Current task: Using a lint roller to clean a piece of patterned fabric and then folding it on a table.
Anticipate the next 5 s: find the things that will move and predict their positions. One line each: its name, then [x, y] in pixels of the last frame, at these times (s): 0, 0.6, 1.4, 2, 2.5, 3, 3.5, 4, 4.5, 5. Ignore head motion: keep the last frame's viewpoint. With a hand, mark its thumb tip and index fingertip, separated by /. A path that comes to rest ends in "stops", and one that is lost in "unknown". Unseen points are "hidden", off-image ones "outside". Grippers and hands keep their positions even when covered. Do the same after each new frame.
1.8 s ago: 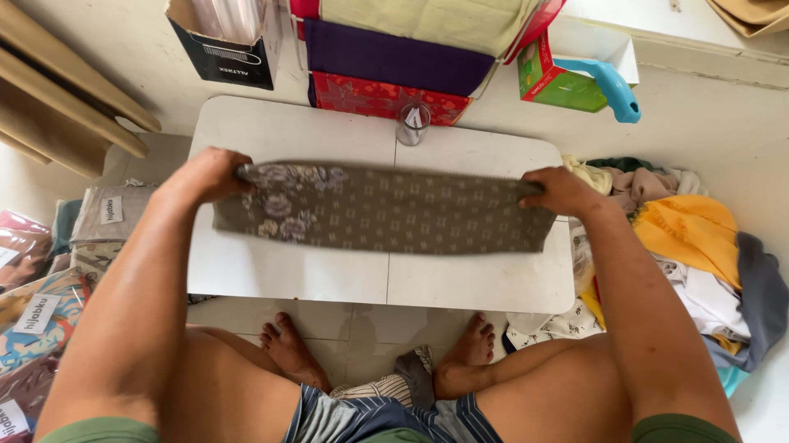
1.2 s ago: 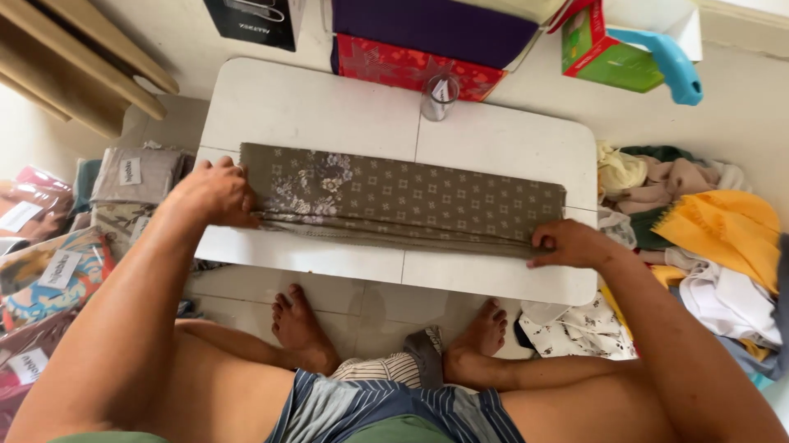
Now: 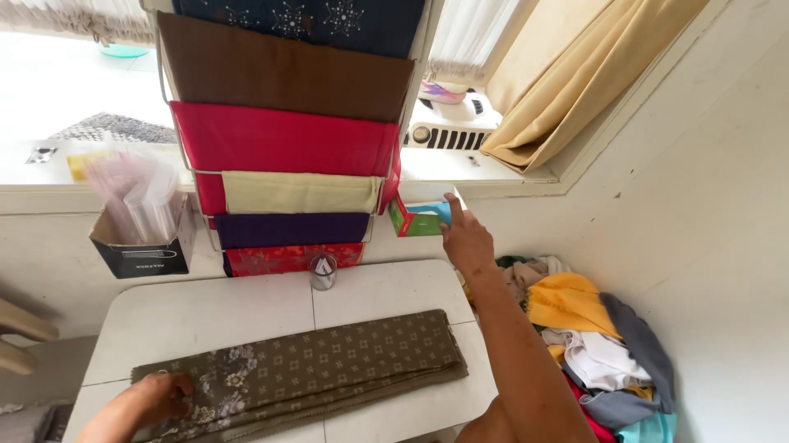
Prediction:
blue-handled lint roller: [436, 208] [363, 327] [421, 331] [402, 328] [340, 336] [204, 374] [195, 374] [204, 372] [162, 422] [304, 381]
left hand: [187, 411]/[192, 393] [176, 423]/[183, 377] [167, 432]/[181, 369] [159, 430]/[171, 383] [154, 427]/[161, 389] [142, 392]/[143, 364] [135, 394]/[133, 373] [129, 397]/[128, 378] [123, 368]/[155, 335] [170, 428]/[173, 403]
right hand: [442, 226]/[447, 197] [385, 330]/[368, 314] [445, 333]/[424, 320] [422, 328]/[402, 321] [347, 337]/[329, 333] [204, 380]/[182, 370] [184, 379]/[167, 372] [195, 387]/[168, 377] [164, 427]/[143, 423] [315, 389]/[295, 375]

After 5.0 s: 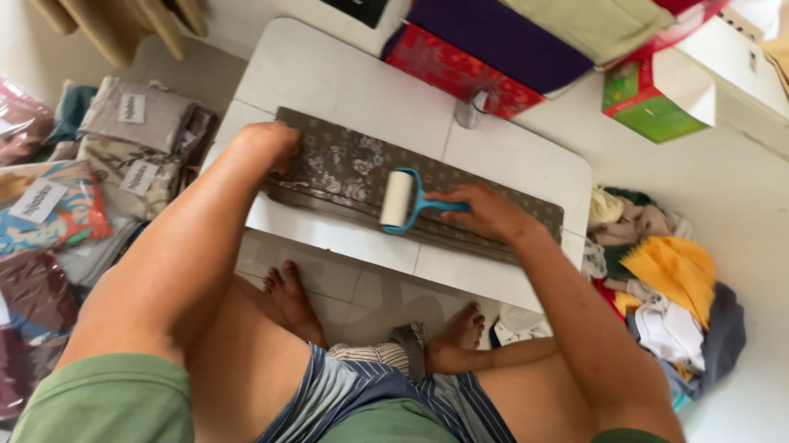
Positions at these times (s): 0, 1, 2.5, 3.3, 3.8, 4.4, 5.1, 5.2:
blue-handled lint roller: [415, 203] [564, 247] [509, 224] [290, 169] [408, 202] [573, 241] [499, 189] [480, 184]
left hand: [284, 177]/[289, 158] [283, 149]/[277, 155] [272, 158]/[284, 156] [276, 130]/[293, 116] [289, 178]/[284, 159] [274, 174]/[284, 170] [281, 148]/[286, 149] [284, 143]/[284, 140]
right hand: [444, 218]/[428, 196] [592, 265]/[571, 243] [538, 236]/[516, 219] [312, 179]/[288, 161] [437, 218]/[418, 197] [600, 259]/[580, 236] [526, 200]/[508, 181] [503, 190]/[485, 175]

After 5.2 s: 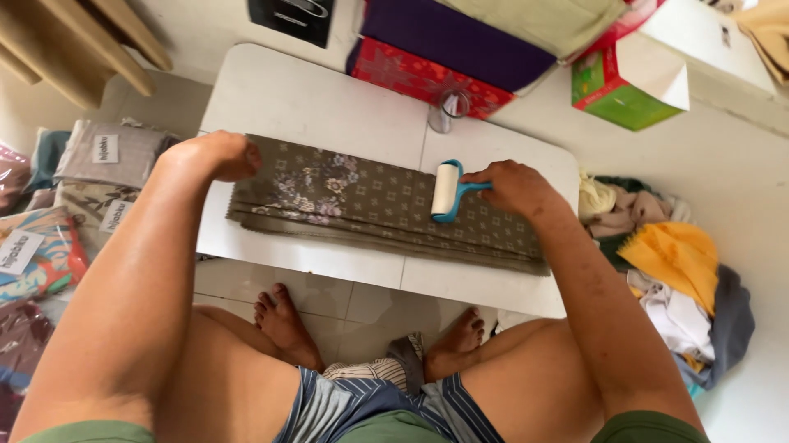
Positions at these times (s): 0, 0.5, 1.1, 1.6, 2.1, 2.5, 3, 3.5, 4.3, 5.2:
olive patterned floral fabric: [392, 204] [392, 204] [392, 204] [392, 204] [392, 204] [392, 204] [392, 204] [412, 208] [406, 185] [374, 217]
blue-handled lint roller: [457, 190] [303, 161] [373, 171] [552, 217] [688, 92] [692, 70] [668, 91] stops
left hand: [256, 169]/[257, 165] [252, 153]/[256, 144] [258, 185]/[279, 166] [265, 177]/[272, 166] [282, 167]/[278, 164] [299, 174]/[302, 157] [295, 170]/[300, 158] [289, 159]/[308, 134] [260, 180]/[269, 176] [392, 235]/[379, 202]
right hand: [481, 195]/[462, 180] [322, 164]/[304, 148] [400, 185]/[381, 163] [583, 232]/[565, 210] [674, 154]/[708, 101] [682, 105]/[712, 70] [677, 93]/[758, 57] [529, 214]/[519, 195] [550, 238]/[537, 235] [499, 228]/[511, 228]

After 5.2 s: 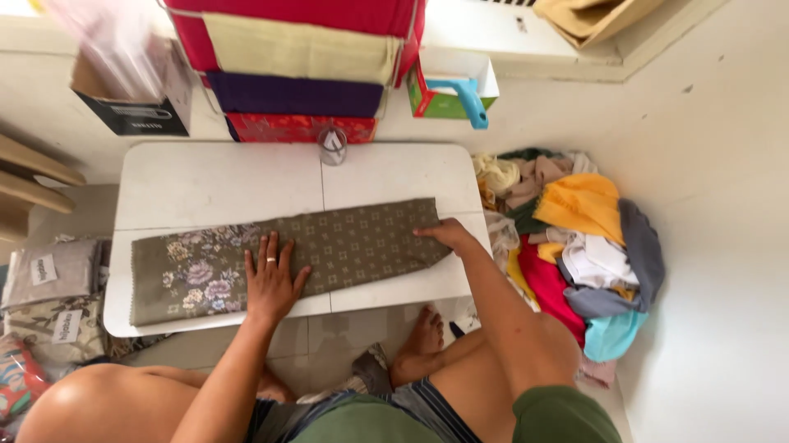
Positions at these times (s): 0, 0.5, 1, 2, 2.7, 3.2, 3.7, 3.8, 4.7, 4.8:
blue-handled lint roller: [465, 91] [465, 91] [465, 91] [437, 266] [440, 266] [436, 243] [430, 257] [420, 258] [202, 279] [213, 280]
left hand: [309, 267]/[290, 243] [297, 264]/[279, 236] [274, 271]/[260, 236] [282, 262]/[256, 234] [274, 266]/[250, 232] [222, 277]/[218, 262] [220, 274]/[204, 264] [214, 275]/[201, 263] [186, 228]/[171, 205] [183, 230]/[168, 207]
right hand: [410, 231]/[428, 226] [435, 222]/[445, 198] [427, 185]/[434, 189] [441, 281]/[446, 264] [450, 279]/[452, 264] [450, 252]/[451, 238] [458, 269]/[434, 253] [451, 265]/[429, 254] [234, 282]/[216, 283] [245, 281]/[225, 281]

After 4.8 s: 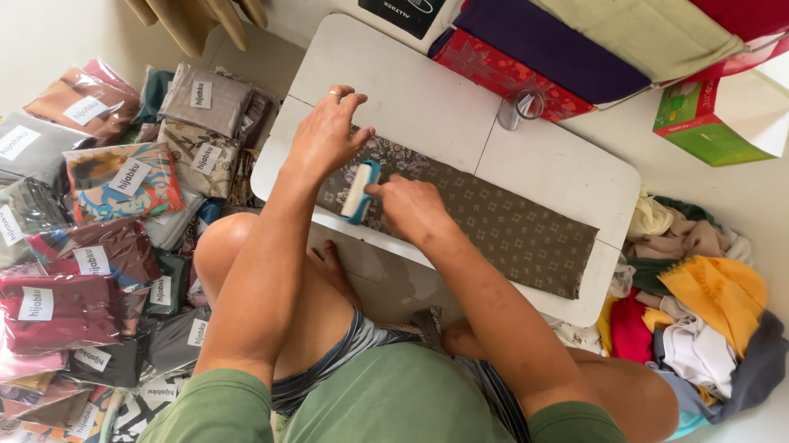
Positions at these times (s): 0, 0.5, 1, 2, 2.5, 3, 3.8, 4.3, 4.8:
olive patterned floral fabric: [454, 207] [454, 207] [454, 207] [454, 207] [454, 207] [454, 207] [454, 207] [449, 214] [478, 228]
blue-handled lint roller: [365, 192] [367, 201] [558, 279] [330, 160] [461, 196] [616, 275] [742, 140] stops
left hand: [367, 132]/[362, 101] [363, 137]/[358, 107] [351, 195]/[335, 169] [334, 116]/[311, 83] [368, 201]/[360, 185] [366, 197]/[359, 184] [372, 192]/[373, 179] [410, 201]/[400, 182] [518, 232]/[506, 192]
right hand: [392, 208]/[370, 197] [394, 223]/[373, 197] [579, 298]/[567, 275] [339, 169]/[327, 155] [485, 212]/[474, 195] [636, 292]/[626, 272] outside [556, 237]/[576, 248] [604, 247]/[609, 252]

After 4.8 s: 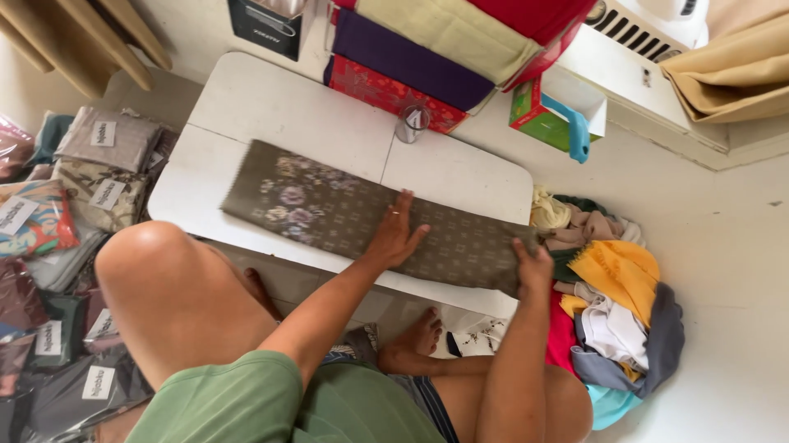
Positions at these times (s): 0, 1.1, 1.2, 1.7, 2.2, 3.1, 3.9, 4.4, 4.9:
olive patterned floral fabric: [376, 219] [355, 217] [355, 215] [350, 213] stops
blue-handled lint roller: [573, 121] [573, 121] [573, 121] [573, 121] [573, 121] [573, 121] [431, 213] [375, 230] [351, 221]
left hand: [426, 228]/[411, 192] [323, 174]/[317, 171] [310, 167]/[303, 167] [360, 219]/[367, 198] [326, 195]/[308, 162] [328, 212]/[323, 170] [285, 215]/[291, 209] [295, 185]/[290, 165] [299, 179]/[291, 154]
right hand: [509, 235]/[517, 241] [436, 226]/[454, 214] [433, 229]/[452, 217] [381, 226]/[399, 204] [371, 231]/[409, 199] [449, 188]/[482, 166] [448, 229]/[443, 204] [387, 242]/[381, 221] [366, 232]/[358, 212]

